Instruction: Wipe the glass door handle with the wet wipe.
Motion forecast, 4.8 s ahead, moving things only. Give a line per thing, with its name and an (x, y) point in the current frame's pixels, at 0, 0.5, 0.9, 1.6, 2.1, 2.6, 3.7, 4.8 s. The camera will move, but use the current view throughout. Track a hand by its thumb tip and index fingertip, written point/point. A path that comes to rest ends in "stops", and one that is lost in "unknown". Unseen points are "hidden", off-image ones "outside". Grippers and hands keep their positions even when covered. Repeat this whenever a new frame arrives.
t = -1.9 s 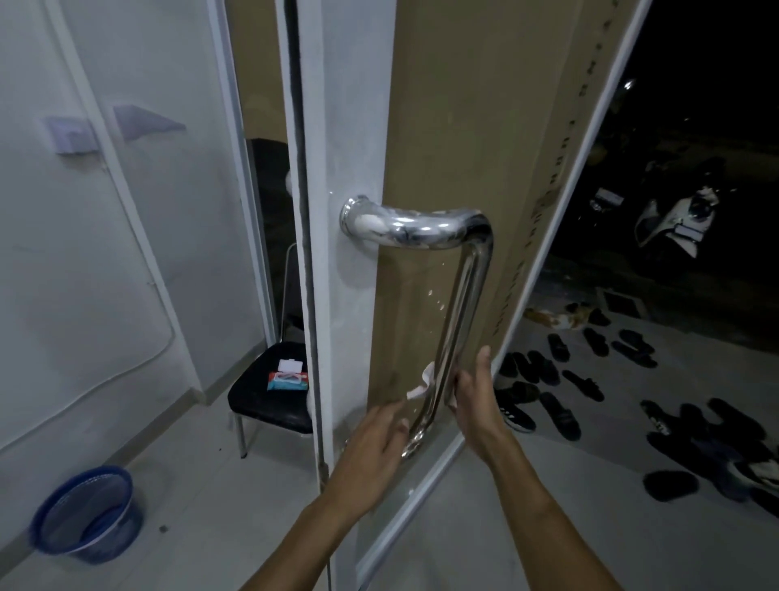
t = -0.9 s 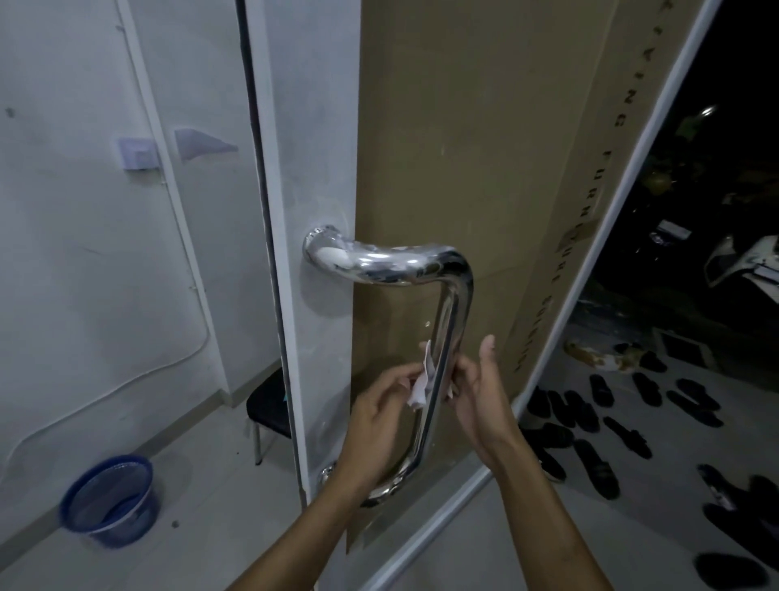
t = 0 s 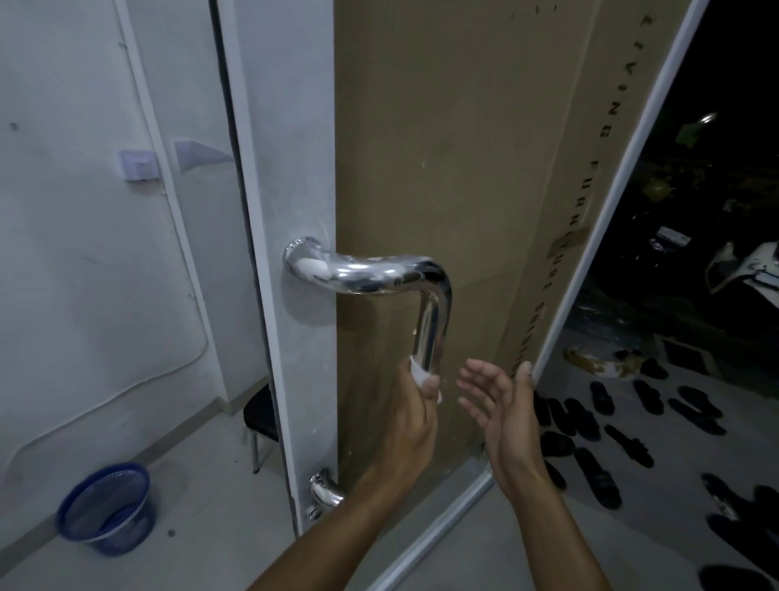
white wet wipe: (421, 375) (428, 328) (430, 334) (435, 321) (432, 305) (433, 295) (423, 288) (423, 283)
left hand: (434, 370)/(425, 356) (436, 322)/(429, 301) (448, 322)/(442, 335) (396, 311)/(424, 309) (365, 342)/(393, 324) (237, 298)/(223, 246) (260, 306)/(270, 255) (278, 316)/(289, 255)
right hand: (526, 362)/(464, 363) (526, 320)/(462, 319) (534, 331)/(471, 330) (425, 348)/(463, 305) (401, 298)/(423, 285) (443, 225)/(390, 278) (414, 232)/(411, 283) (387, 238)/(399, 285)

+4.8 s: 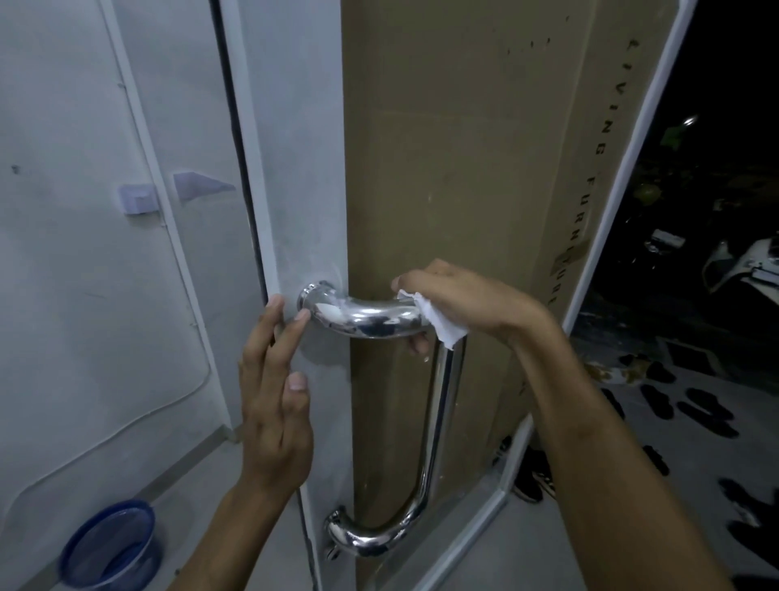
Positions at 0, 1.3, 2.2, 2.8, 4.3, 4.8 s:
white wet wipe: (438, 320) (410, 306) (368, 312) (356, 329) (331, 321) (333, 305)
left hand: (293, 363)/(303, 303) (291, 357)/(294, 300) (276, 360)/(270, 296) (268, 359)/(272, 298) stops
right hand: (398, 276)/(414, 324) (402, 281)/(404, 303) (369, 277)/(391, 312) (370, 332)/(376, 276) (310, 340)/(352, 298) (318, 329)/(359, 318)

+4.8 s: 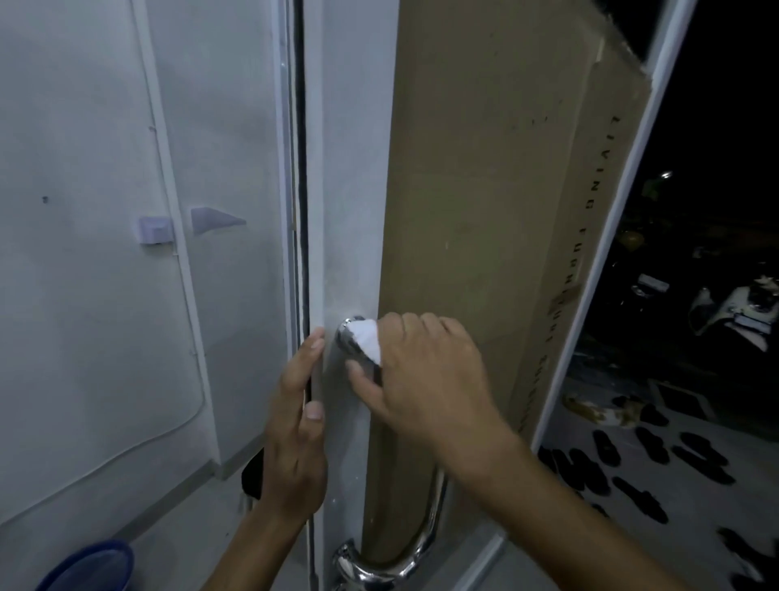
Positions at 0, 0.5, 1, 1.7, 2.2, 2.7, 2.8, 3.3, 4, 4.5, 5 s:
white wet wipe: (366, 338) (457, 349) (369, 354) (369, 323) (374, 343) (384, 357) (381, 349) (400, 341) (399, 346) (398, 349) (415, 339)
left hand: (315, 387)/(318, 331) (313, 386)/(314, 336) (308, 380)/(311, 335) (302, 384)/(309, 341) (318, 400)/(324, 355) (400, 366)/(380, 317) (408, 345)/(381, 308) (407, 346)/(405, 343) (463, 317)/(457, 335) (409, 394)/(406, 329) (468, 383)/(460, 326)
right hand: (353, 359)/(388, 351) (482, 352)/(447, 313) (392, 344)/(382, 306) (356, 368)/(341, 326) (385, 384)/(357, 349) (421, 343)/(372, 298) (424, 342)/(374, 306) (516, 314)/(478, 295) (559, 330)/(520, 316) (523, 346)/(476, 335) (520, 341)/(457, 338)

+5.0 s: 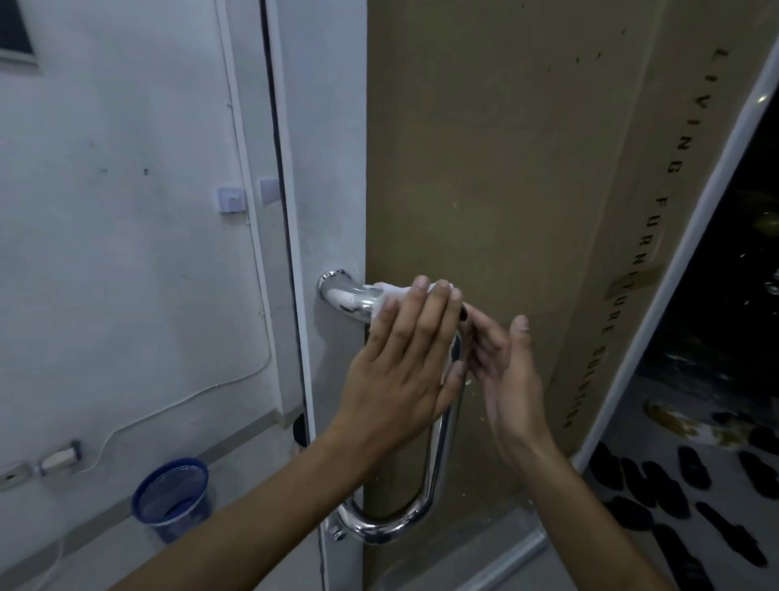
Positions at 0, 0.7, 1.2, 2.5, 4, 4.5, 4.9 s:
white wet wipe: (399, 299) (441, 349) (420, 314) (368, 334) (367, 303) (342, 299) (417, 305)
left hand: (455, 351)/(448, 288) (493, 391)/(449, 329) (360, 332)/(409, 299) (341, 339)/(341, 300) (353, 312)/(362, 249) (299, 307)/(308, 260) (326, 308)/(327, 259)
right hand: (519, 311)/(454, 304) (526, 314)/(452, 308) (524, 309)/(453, 305) (514, 314)/(456, 307) (399, 268)/(376, 242) (353, 298)/(372, 283) (429, 301)/(412, 284)

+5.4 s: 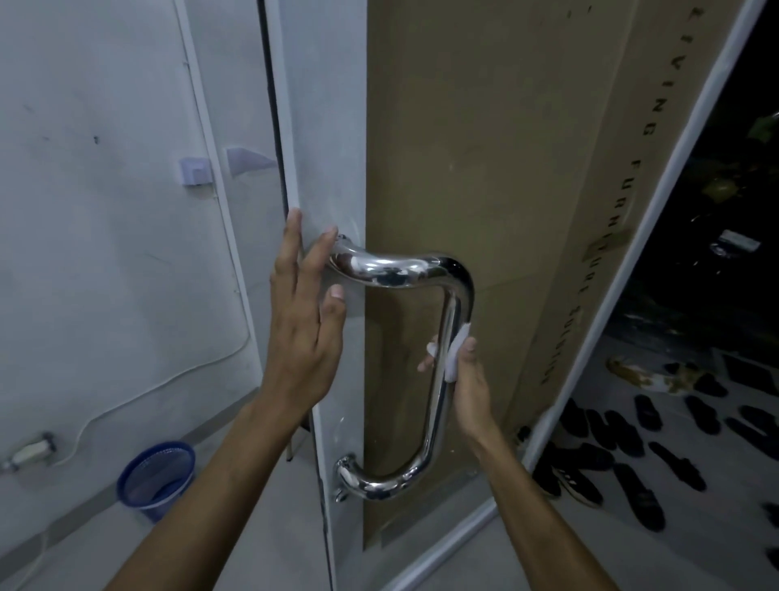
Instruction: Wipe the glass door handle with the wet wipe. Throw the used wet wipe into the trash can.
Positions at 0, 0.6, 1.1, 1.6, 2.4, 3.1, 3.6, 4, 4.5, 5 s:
white wet wipe: (453, 352) (437, 440) (384, 467) (167, 495) (50, 462) (49, 385) (45, 348) (65, 338) (118, 371) (146, 421)
left hand: (339, 279)/(331, 225) (308, 321)/(301, 275) (237, 360)/(267, 352) (146, 415)/(168, 416) (29, 448)/(36, 456) (26, 384)/(31, 389) (15, 346)/(25, 351) (34, 334)/(38, 338) (95, 367)/(93, 367) (117, 429)/(113, 426)
right hand: (466, 334)/(421, 349) (436, 434)/(446, 443) (377, 453)/(383, 475) (163, 483)/(158, 479) (44, 456)/(51, 449) (60, 381)/(58, 381) (58, 347)/(55, 345) (70, 338)/(71, 337) (119, 370)/(121, 370) (150, 417)/(150, 417)

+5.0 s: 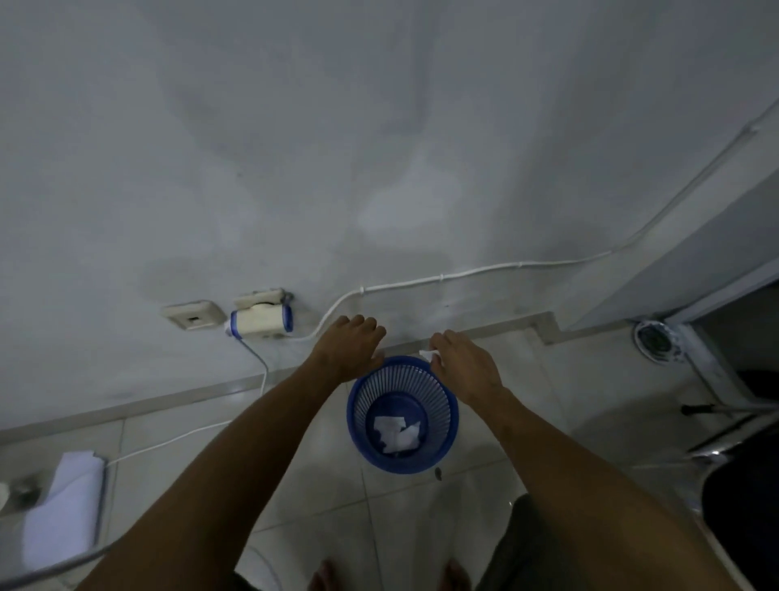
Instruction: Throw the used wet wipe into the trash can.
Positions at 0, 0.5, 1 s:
white wet wipe: (428, 356) (414, 396) (406, 399)
left hand: (384, 350)/(376, 331) (387, 396)/(386, 365) (378, 400)/(378, 370)
right hand: (438, 353)/(437, 349) (427, 403)/(425, 397) (417, 393)/(415, 387)

